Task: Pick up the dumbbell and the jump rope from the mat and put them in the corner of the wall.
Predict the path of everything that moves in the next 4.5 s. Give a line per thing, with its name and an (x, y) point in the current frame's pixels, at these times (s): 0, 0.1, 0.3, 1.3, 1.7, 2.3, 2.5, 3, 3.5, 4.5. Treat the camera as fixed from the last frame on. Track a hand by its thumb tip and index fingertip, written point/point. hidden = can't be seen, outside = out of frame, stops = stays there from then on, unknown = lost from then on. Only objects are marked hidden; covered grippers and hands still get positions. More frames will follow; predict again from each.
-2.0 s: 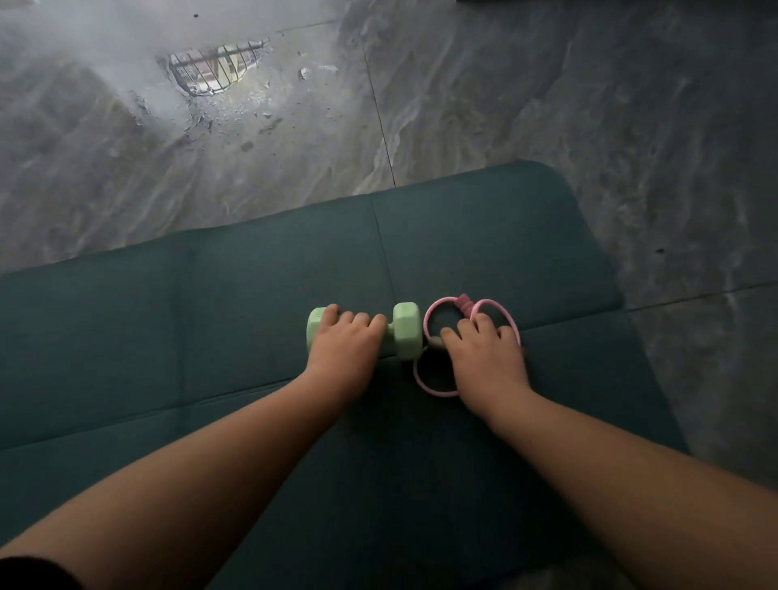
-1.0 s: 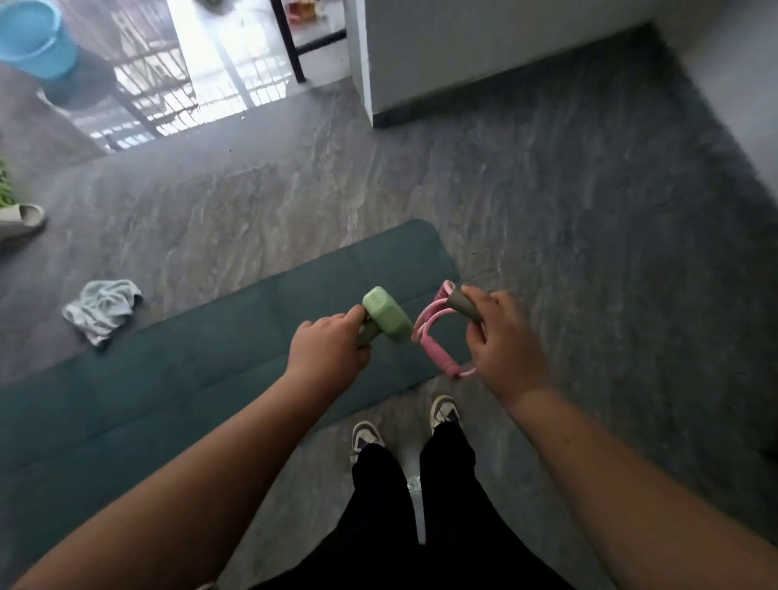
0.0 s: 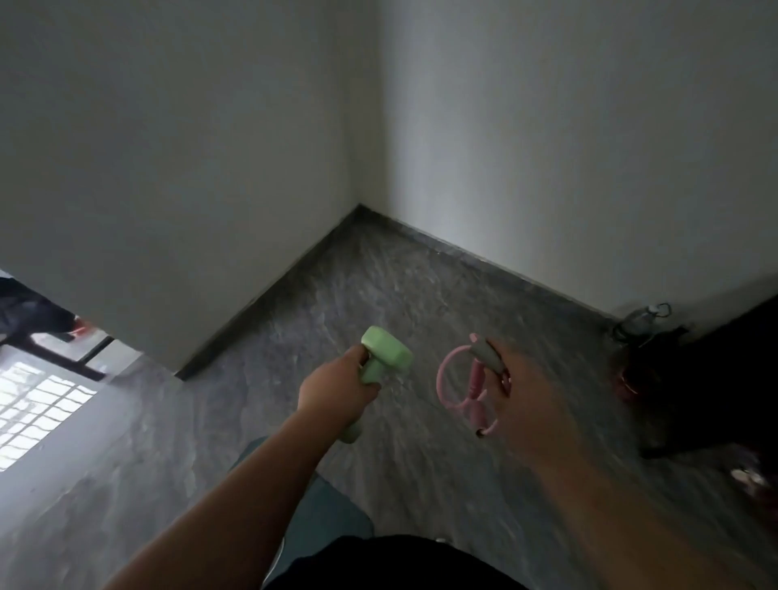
light green dumbbell: (368, 377) (371, 348) (375, 289) (411, 190) (417, 237) (419, 255) stops
pink jump rope: (472, 383) (470, 348) (459, 281) (465, 185) (447, 243) (446, 261) (450, 264) (451, 269) (452, 272) (458, 273)
left hand: (378, 378)/(369, 351) (381, 348)/(371, 324) (383, 285)/(376, 267) (414, 183)/(417, 178) (419, 234)/(424, 229) (420, 252)/(426, 249) (421, 253)/(428, 250) (422, 257)/(429, 250) (431, 257)/(438, 252) (455, 274)/(450, 274)
right hand: (485, 368)/(472, 352) (488, 333)/(472, 328) (475, 269)/(462, 263) (472, 186)/(475, 176) (451, 244)/(449, 237) (445, 268)/(454, 253) (442, 270)/(446, 256) (444, 275)/(446, 269) (450, 278)/(466, 273) (460, 274)/(464, 272)

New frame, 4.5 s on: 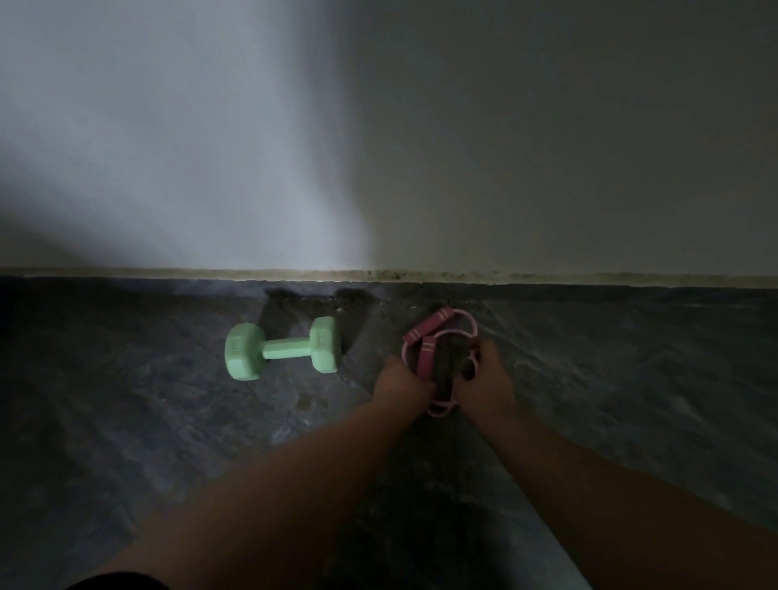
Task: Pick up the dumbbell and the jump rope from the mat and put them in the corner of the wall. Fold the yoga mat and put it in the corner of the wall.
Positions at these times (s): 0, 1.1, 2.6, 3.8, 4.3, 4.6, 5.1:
pink jump rope: (440, 355) (407, 346) hidden hidden hidden hidden hidden
left hand: (438, 372)/(411, 358) (237, 371)/(214, 350) unknown
right hand: (457, 363)/(461, 348) (313, 363)/(320, 329) unknown

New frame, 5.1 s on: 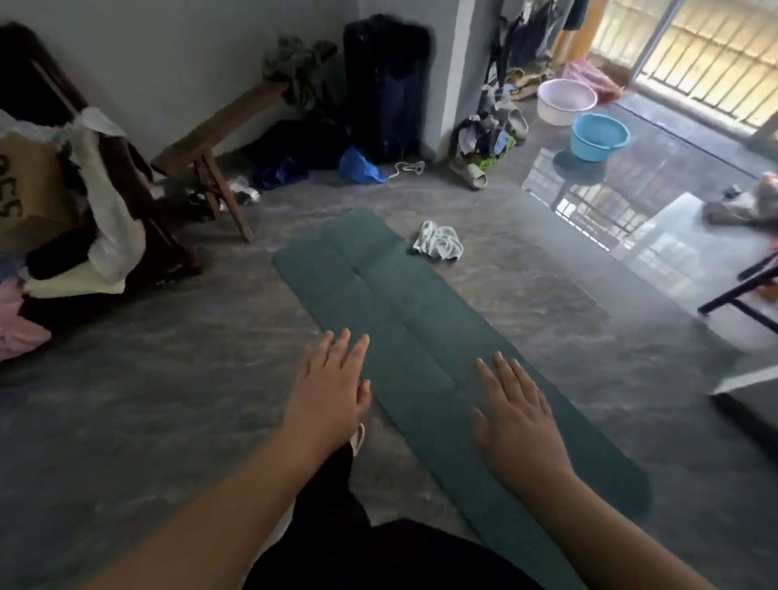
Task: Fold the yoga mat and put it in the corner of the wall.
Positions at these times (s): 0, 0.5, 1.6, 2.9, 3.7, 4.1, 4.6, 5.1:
green yoga mat: (419, 347) (419, 347) (419, 347) (458, 341) stops
left hand: (366, 383)/(362, 336) (392, 327)/(406, 310) (394, 426)/(423, 415) (468, 359)/(486, 355) (479, 372)/(492, 367) (475, 380)/(483, 368) (475, 382)/(483, 369) (502, 411)/(518, 403)
right hand: (475, 405)/(488, 356) (448, 382)/(465, 359) (419, 457)/(434, 429) (475, 406)/(485, 380) (493, 391)/(504, 381) (491, 391)/(503, 384) (487, 399)/(500, 390) (519, 438)/(534, 433)

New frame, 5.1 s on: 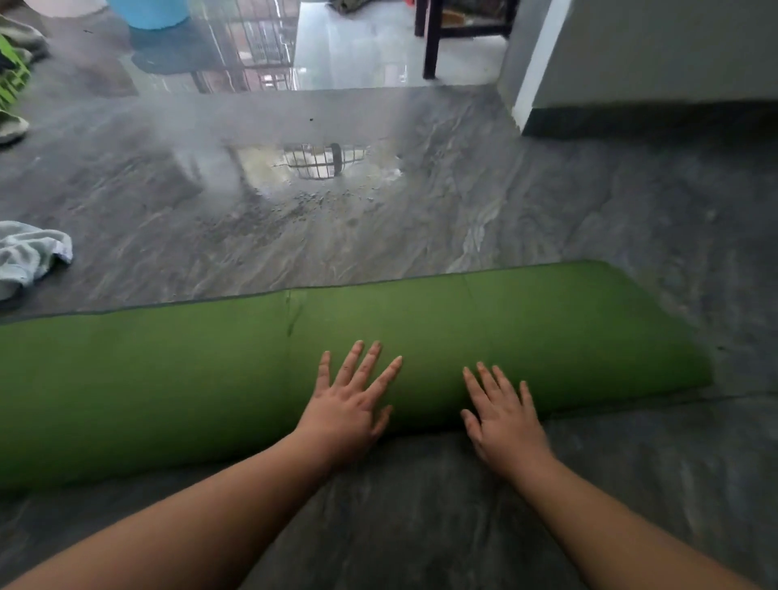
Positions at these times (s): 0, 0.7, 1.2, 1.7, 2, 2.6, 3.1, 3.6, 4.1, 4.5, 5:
green yoga mat: (231, 377) (353, 361) (343, 362) (189, 380) (180, 381) (195, 383) (159, 385) (133, 388) (88, 388) (94, 392) (114, 387)
left hand: (392, 403)/(397, 353) (464, 426)/(465, 384) (440, 417)/(448, 375) (293, 439)/(284, 386) (307, 451)/(298, 390) (291, 448)/(316, 414) (247, 468)/(266, 412) (254, 454)/(278, 386) (188, 460)/(224, 396) (203, 456)/(219, 393) (192, 466)/(204, 405)
right hand: (467, 409)/(468, 365) (555, 394)/(581, 405) (531, 373)/(558, 356) (468, 432)/(439, 379) (462, 437)/(433, 386) (330, 447)/(326, 396) (353, 432)/(324, 394) (365, 437)/(332, 393) (311, 460)/(317, 401) (308, 452)/(308, 399) (323, 439)/(317, 392)

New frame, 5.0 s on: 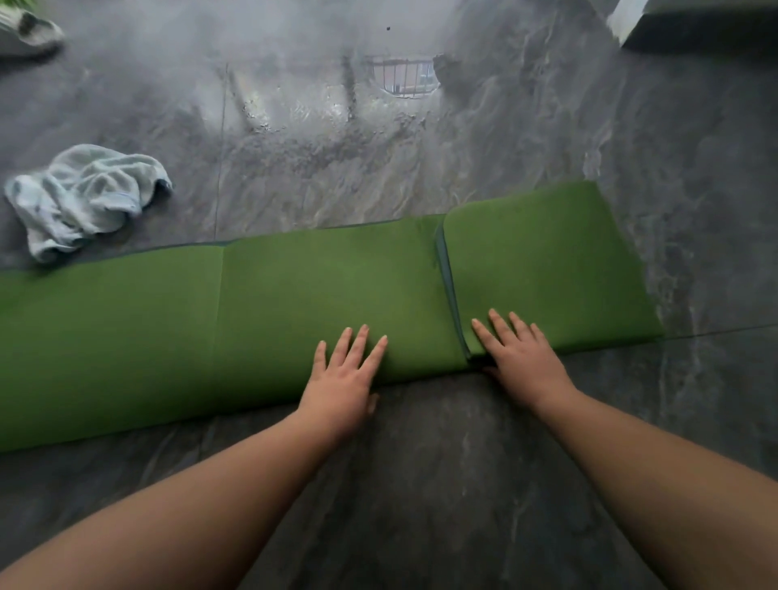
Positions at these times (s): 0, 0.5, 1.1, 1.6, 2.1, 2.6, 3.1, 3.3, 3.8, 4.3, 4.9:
green yoga mat: (280, 316) (277, 313) (153, 321) (150, 310) (102, 277) (40, 314) outside outside outside outside outside
left hand: (378, 389)/(382, 331) (363, 355)/(350, 291) (212, 310)/(176, 246) (187, 290)/(127, 226) (172, 306)/(61, 168) (87, 318)/(6, 214) outside outside outside outside (34, 402)/(29, 353)
right hand: (489, 361)/(477, 318) (489, 317)/(484, 275) (266, 269)/(277, 212) (202, 299)/(206, 222) (194, 334)/(199, 221) (100, 337)/(133, 243) outside outside (33, 432)/outside (34, 374)/(33, 339) (125, 342)/(143, 300)

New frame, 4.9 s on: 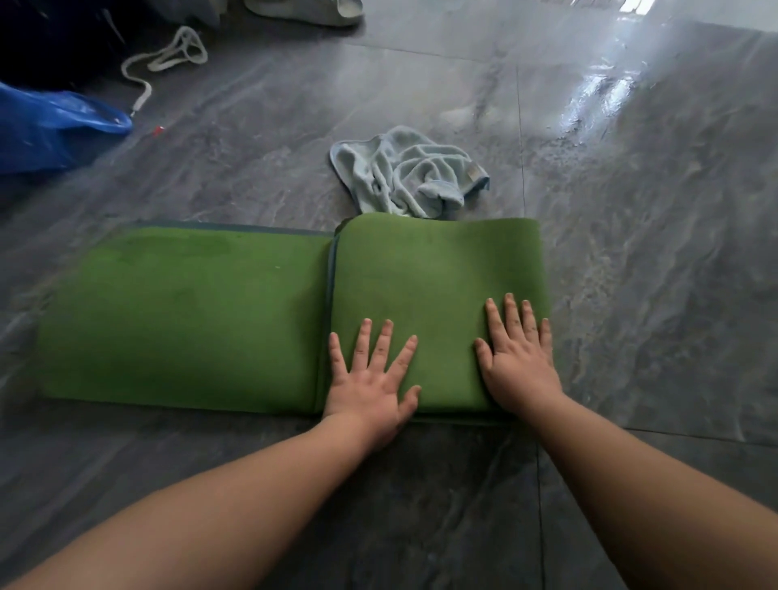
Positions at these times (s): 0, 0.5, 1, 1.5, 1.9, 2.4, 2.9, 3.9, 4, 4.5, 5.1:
green yoga mat: (353, 316) (348, 320) (345, 329) (342, 333) (346, 306) (421, 193) (461, 275) (489, 365) (526, 335) (461, 316) (461, 289)
left hand: (418, 381)/(411, 332) (369, 390)/(372, 337) (269, 414)/(267, 359) (259, 418)/(262, 353) (263, 375)/(271, 303) (425, 318)/(400, 190) (449, 415)/(514, 317) (430, 305)/(473, 171) (414, 251)/(449, 108) (353, 284)/(370, 155) (301, 187)/(278, 137)
right hand: (479, 339)/(493, 300) (430, 368)/(419, 313) (336, 427)/(334, 363) (350, 393)/(340, 346) (377, 369)/(386, 297) (496, 301)/(546, 183) (517, 408)/(621, 297) (727, 362)/(700, 232) (721, 351)/outside (598, 276)/(662, 179) (605, 262)/(658, 210)

